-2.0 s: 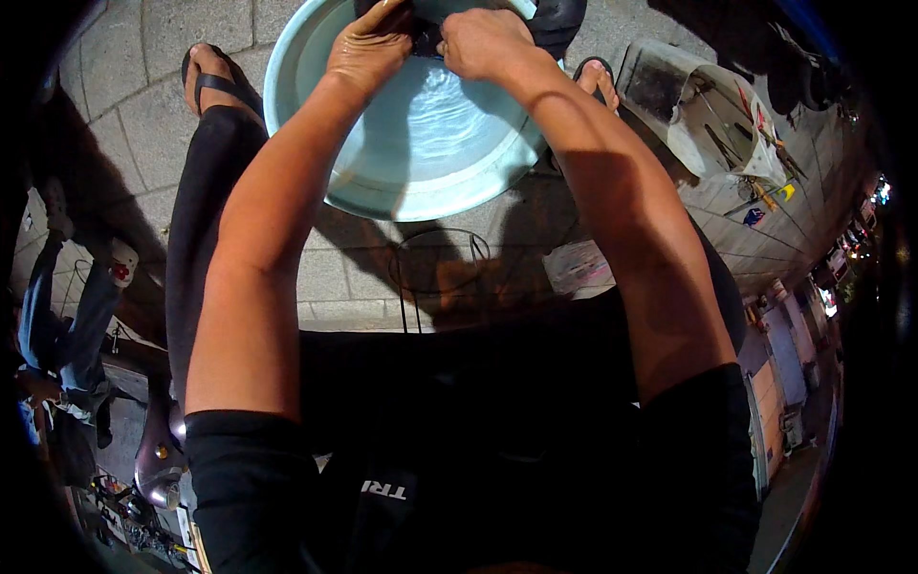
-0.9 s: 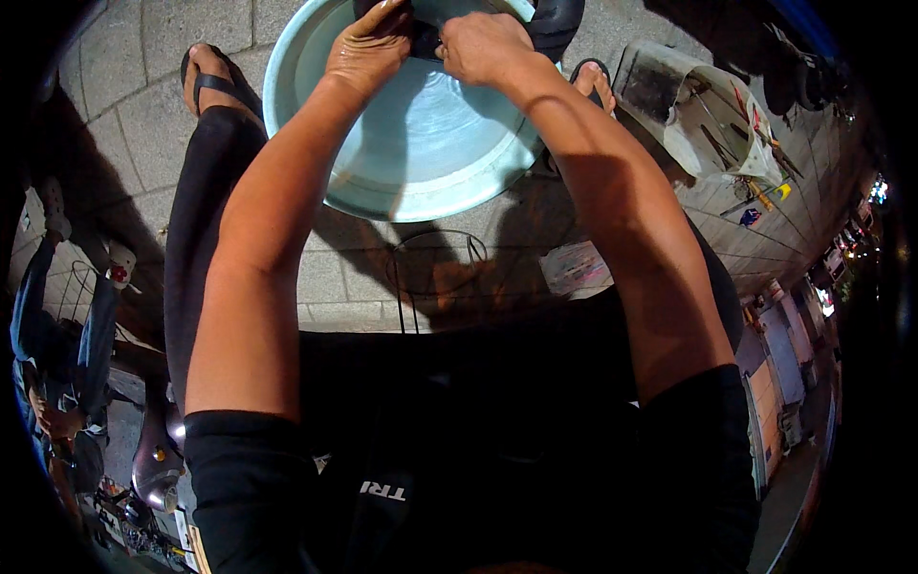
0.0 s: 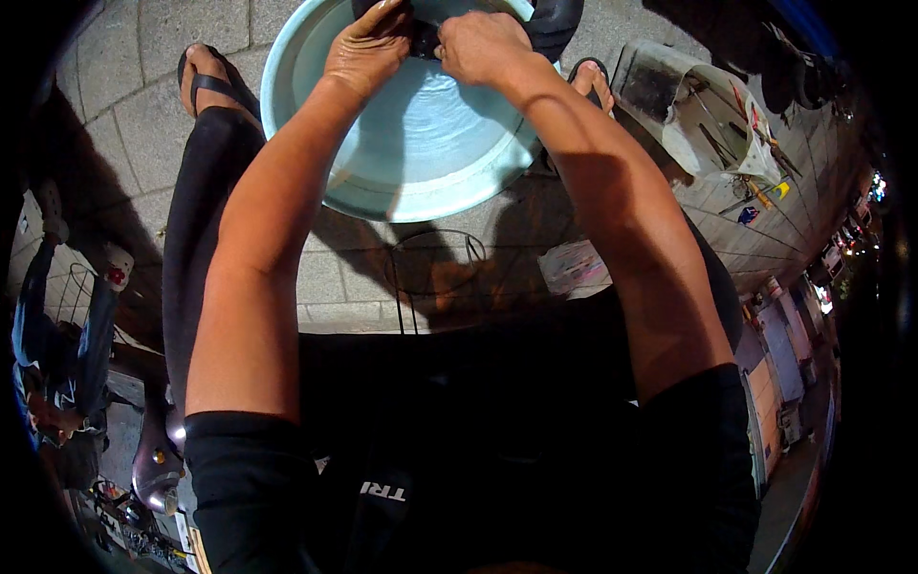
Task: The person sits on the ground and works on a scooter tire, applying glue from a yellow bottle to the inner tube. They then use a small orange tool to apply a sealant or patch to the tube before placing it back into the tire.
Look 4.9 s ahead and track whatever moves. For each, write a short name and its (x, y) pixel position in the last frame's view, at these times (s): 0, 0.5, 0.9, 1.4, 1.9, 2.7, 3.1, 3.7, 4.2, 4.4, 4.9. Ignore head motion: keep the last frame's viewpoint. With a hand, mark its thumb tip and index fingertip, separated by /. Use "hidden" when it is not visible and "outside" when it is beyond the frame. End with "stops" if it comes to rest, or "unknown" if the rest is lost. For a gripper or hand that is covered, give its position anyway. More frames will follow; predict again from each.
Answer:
black rubber inner tube: (423, 40) (424, 41) (423, 41) (423, 43) (426, 50) (439, 60) (443, 61) (443, 57) (437, 31) (452, 3) outside
left hand: (390, 40)/(399, 20) (392, 44)/(403, 28) (392, 41)/(398, 23) (395, 40)/(399, 22) (395, 47)/(400, 31) (409, 45)/(408, 33) (417, 46)/(414, 31) (408, 62)/(410, 33) (401, 33)/(395, 5) (419, 10)/outside unknown
right hand: (449, 56)/(454, 48) (449, 56)/(455, 47) (448, 55)/(453, 47) (450, 59)/(455, 54) (450, 67)/(462, 62) (437, 77)/(444, 39) (440, 86)/(453, 48) (449, 77)/(452, 50) (456, 53)/(458, 33) (486, 33)/(484, 12) outside

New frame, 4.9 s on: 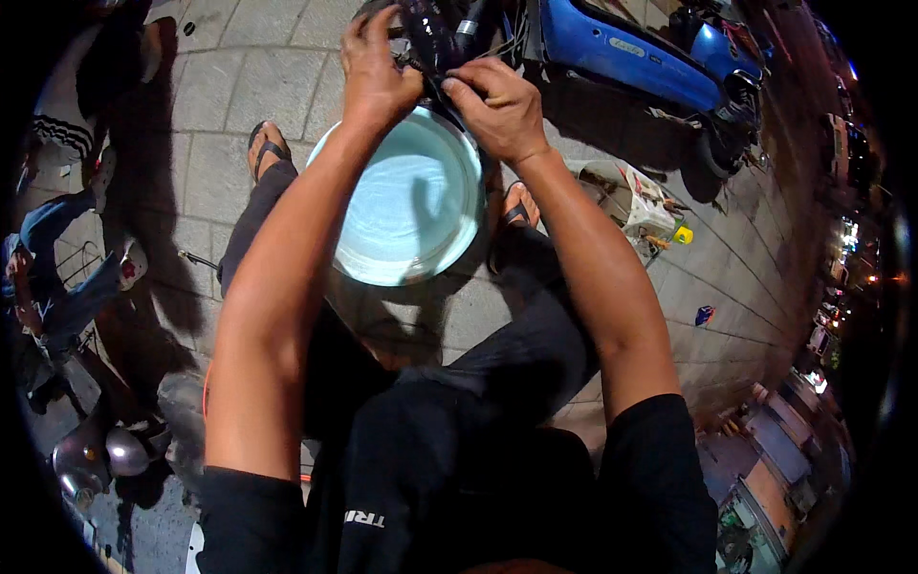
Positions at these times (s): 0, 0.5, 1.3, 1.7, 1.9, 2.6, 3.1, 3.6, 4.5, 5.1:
black rubber inner tube: (435, 60) (457, 60) (468, 67) (472, 71) (472, 73) (474, 79) (478, 91) (473, 92) (478, 79) (481, 82)
left hand: (412, 66)/(392, 18) (457, 36)/(468, 52) (469, 39)/(480, 71) (469, 42)/(482, 74) (469, 44)/(480, 76) (476, 44)/(482, 81) (487, 57)/(487, 89) (479, 56)/(485, 85) (480, 104)/(472, 50) (485, 105)/(482, 52)
right hand: (453, 85)/(454, 75) (470, 82)/(472, 72) (475, 94)/(490, 69) (473, 100)/(494, 76) (473, 101)/(494, 75) (474, 109)/(495, 76) (492, 71)/(486, 89) (484, 68)/(485, 89) (489, 54)/(484, 69) (497, 50)/(497, 77)

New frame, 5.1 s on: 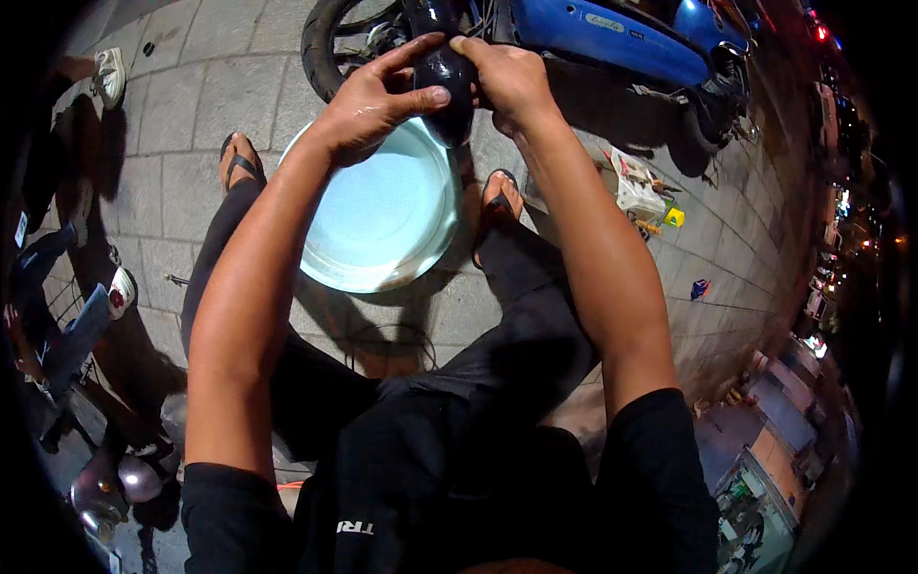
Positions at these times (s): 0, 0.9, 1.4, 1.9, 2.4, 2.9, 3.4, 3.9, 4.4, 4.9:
black rubber inner tube: (443, 75) (441, 73) (448, 56) (464, 62) (440, 75) (437, 61) (437, 52) (438, 59) (438, 61) (438, 67)
yellow rotary buffing tool with red band: (674, 218) (674, 218) (674, 218) (674, 218) (697, 227) (775, 260) (610, 102) (569, 109) (538, 110) (521, 105)
right hand: (458, 38)/(460, 67) (549, 38)/(545, 43) (622, 288)/(633, 282) (662, 223)/(663, 230) (712, 225)/(704, 233) (778, 225)/(761, 189) (582, 67)/(576, 66) (537, 78)/(537, 72) (492, 109)/(512, 98) (475, 122)/(507, 96)

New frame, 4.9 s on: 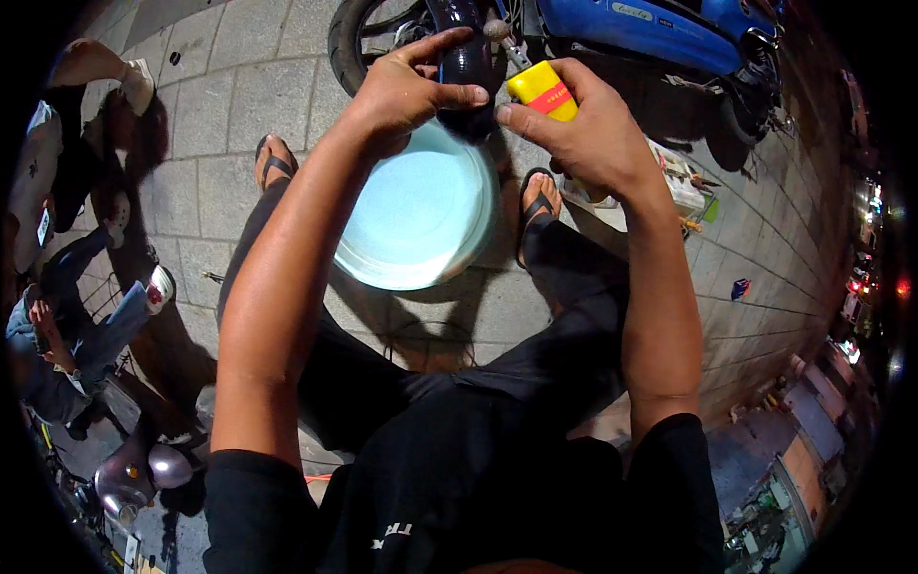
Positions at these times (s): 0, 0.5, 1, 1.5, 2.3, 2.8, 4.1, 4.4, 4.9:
black rubber inner tube: (465, 63) (463, 70) (460, 79) (455, 79) (456, 72) (454, 71) (459, 86) (458, 68) (456, 73)
yellow rotary buffing tool with red band: (546, 98) (547, 105) (528, 110) (520, 113) (532, 108) (528, 114) (518, 106) (553, 94) (519, 105)
left hand: (485, 97)/(473, 38) (480, 105)/(472, 42) (477, 111)/(473, 44) (471, 114)/(468, 45) (471, 107)/(464, 35) (470, 110)/(464, 37) (469, 128)/(468, 41) (461, 113)/(448, 27) (455, 108)/(446, 28)
right hand: (505, 116)/(537, 89) (519, 121)/(547, 101) (506, 136)/(523, 95) (506, 139)/(521, 100) (510, 136)/(524, 95) (515, 137)/(531, 106) (499, 137)/(517, 98) (526, 114)/(548, 93) (500, 132)/(515, 90)

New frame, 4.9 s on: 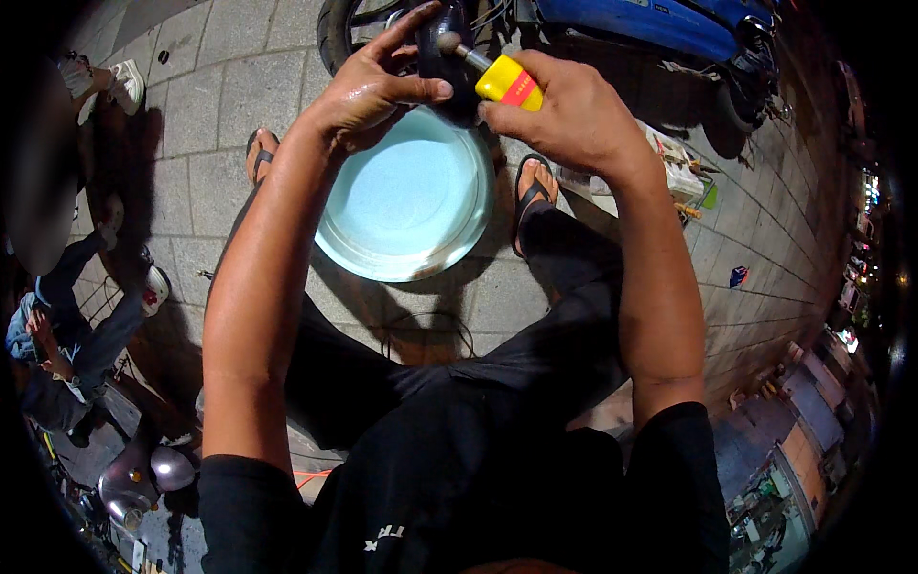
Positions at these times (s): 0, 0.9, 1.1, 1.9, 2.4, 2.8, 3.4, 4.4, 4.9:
yellow rotary buffing tool with red band: (514, 88) (515, 100) (524, 89) (542, 80) (529, 100) (530, 100) (535, 100) (532, 97) (521, 98)
left hand: (447, 93)/(437, 13) (461, 105)/(455, 17) (461, 108)/(455, 20) (460, 92)/(449, 16) (463, 88)/(455, 11) (465, 93)/(452, 11) (466, 97)/(455, 12) stops
right hand: (494, 117)/(509, 74) (495, 123)/(510, 85) (498, 119)/(514, 82) (514, 101)/(537, 80) (502, 124)/(527, 98) (506, 127)/(524, 96) (509, 127)/(527, 98) (510, 121)/(532, 95) (498, 121)/(525, 94)

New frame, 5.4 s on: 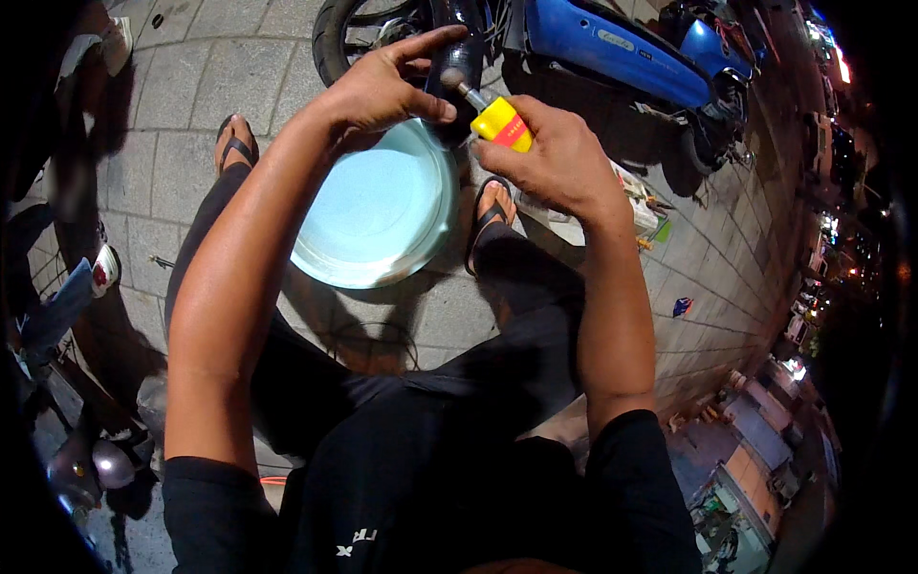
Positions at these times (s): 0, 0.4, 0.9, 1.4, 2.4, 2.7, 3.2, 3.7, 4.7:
yellow rotary buffing tool with red band: (505, 128) (513, 126) (493, 121) (500, 121) (507, 111) (528, 133) (505, 111) (498, 129) (513, 141)
left hand: (453, 120)/(462, 33) (452, 121)/(463, 32) (455, 124)/(465, 37) (452, 125)/(469, 39) (429, 106)/(465, 29) (421, 103)/(457, 23) (425, 103)/(460, 27) (428, 17)/(465, 30) (421, 7)/(472, 30)

